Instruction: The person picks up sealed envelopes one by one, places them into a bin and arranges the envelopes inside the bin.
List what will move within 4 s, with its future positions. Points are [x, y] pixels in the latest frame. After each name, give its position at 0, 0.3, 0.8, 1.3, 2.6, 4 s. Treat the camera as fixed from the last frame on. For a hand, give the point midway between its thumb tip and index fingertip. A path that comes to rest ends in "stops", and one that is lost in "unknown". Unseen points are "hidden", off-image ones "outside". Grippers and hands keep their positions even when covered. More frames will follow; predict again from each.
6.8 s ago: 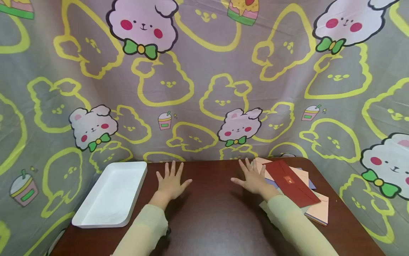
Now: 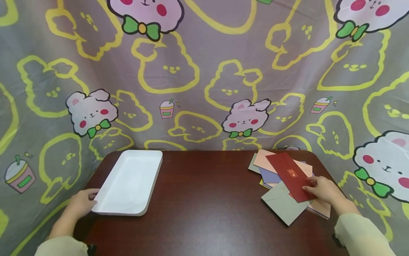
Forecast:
white rectangular tray: [130, 181] [137, 182] [144, 182] [152, 182] [182, 183] [205, 183]

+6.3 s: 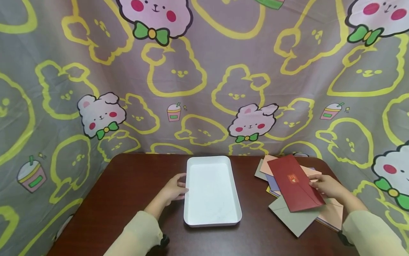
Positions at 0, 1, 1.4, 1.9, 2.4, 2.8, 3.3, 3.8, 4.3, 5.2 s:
dark red envelope: [295, 183] [290, 178] [284, 174] [274, 171] [256, 174] [242, 176] [221, 182] [214, 184] [212, 188] [210, 191]
right hand: [310, 181] [304, 175] [298, 172] [288, 168] [270, 173] [255, 176] [233, 183] [224, 185] [221, 185] [219, 195]

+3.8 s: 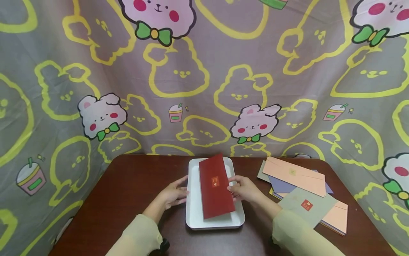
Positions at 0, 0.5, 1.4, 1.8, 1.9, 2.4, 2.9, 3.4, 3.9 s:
right hand: [226, 187] [223, 186] [221, 197] [222, 197] [222, 197] [223, 200] [222, 197] [224, 191] [237, 174]

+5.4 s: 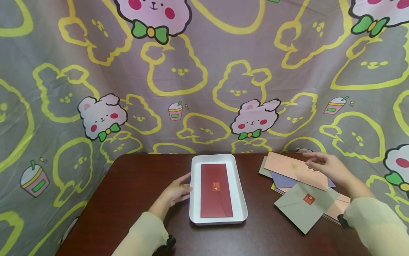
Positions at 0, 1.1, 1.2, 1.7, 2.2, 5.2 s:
pink envelope with gold seal: [295, 170] [295, 170] [295, 170] [295, 172] [291, 176] [292, 184]
gray-green envelope with red seal: [305, 206] [303, 206] [303, 206] [296, 206] [292, 213] [291, 217]
right hand: [306, 159] [304, 184] [303, 185] [303, 190] [302, 197] [310, 189]

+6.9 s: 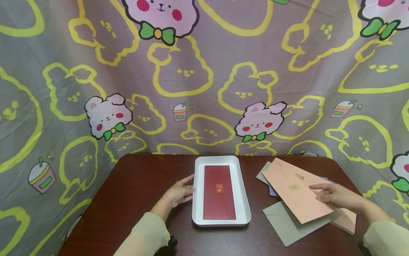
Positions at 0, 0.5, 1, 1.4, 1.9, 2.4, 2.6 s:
pink envelope with gold seal: [297, 192] [295, 190] [292, 188] [287, 178] [274, 172] [261, 175] [255, 177]

